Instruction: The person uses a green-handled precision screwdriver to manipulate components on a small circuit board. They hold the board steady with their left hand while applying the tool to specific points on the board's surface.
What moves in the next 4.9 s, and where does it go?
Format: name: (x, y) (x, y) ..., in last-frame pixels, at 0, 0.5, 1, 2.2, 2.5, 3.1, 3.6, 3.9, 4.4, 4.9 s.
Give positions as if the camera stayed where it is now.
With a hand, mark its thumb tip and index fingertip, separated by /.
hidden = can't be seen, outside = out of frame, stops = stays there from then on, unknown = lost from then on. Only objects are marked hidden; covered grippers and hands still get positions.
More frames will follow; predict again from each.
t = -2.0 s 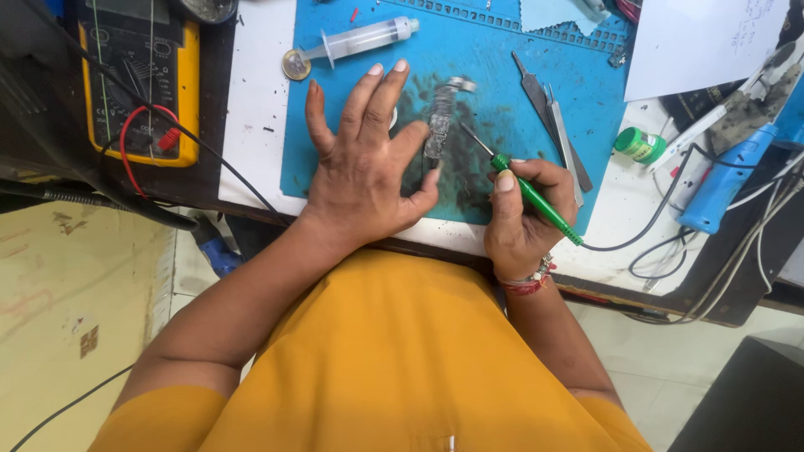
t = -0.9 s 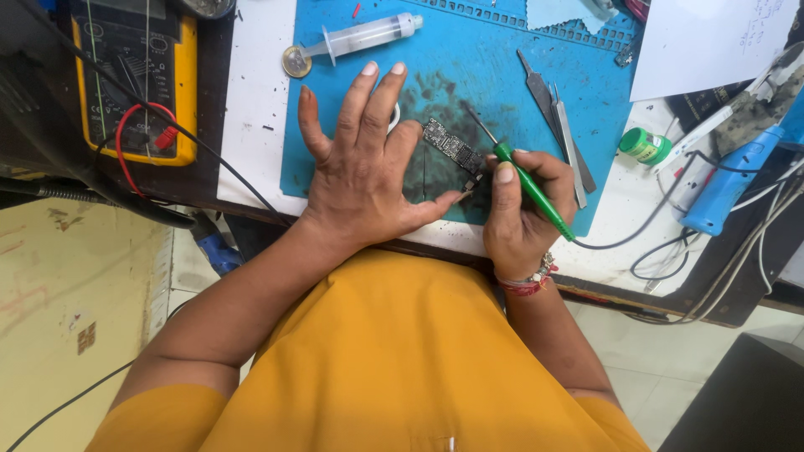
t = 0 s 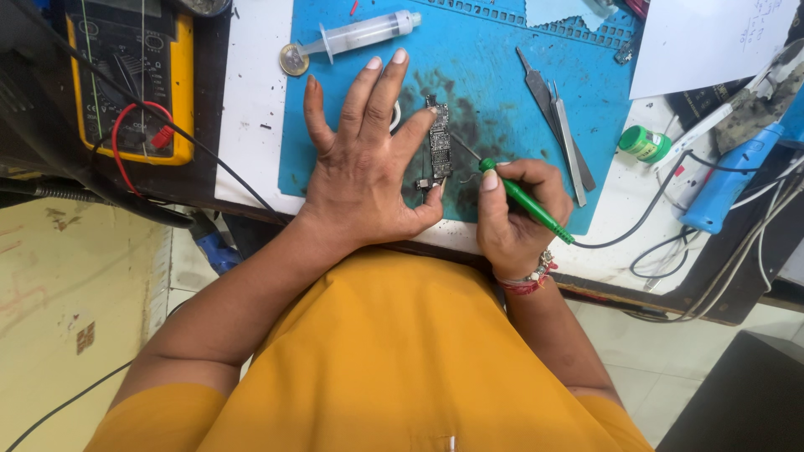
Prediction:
right hand: (493, 173)/(505, 170) (482, 171)/(495, 168) (483, 171)/(495, 169) (482, 173)/(494, 171) (483, 172)/(494, 172) (483, 173)/(494, 171) (480, 172)/(491, 169) stops

